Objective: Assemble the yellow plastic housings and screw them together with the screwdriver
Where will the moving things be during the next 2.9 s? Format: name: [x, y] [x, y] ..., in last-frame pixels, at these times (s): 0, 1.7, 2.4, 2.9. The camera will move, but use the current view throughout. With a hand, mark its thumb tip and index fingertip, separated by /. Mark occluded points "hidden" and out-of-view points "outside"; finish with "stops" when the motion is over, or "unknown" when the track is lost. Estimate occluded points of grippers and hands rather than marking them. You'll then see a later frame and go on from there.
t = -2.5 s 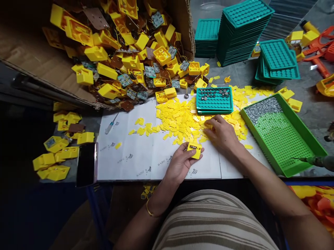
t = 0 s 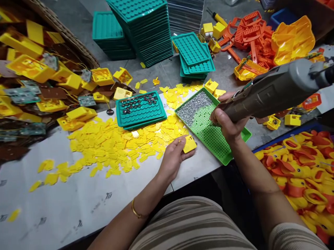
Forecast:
yellow plastic housing: [189, 144] [194, 154] stops
small flat yellow cover: [190, 142] [194, 152] stops
grey electric screwdriver: [266, 94] [260, 96] [255, 127] [250, 160]
left hand: [187, 137]/[191, 137] [192, 147]/[195, 146] stops

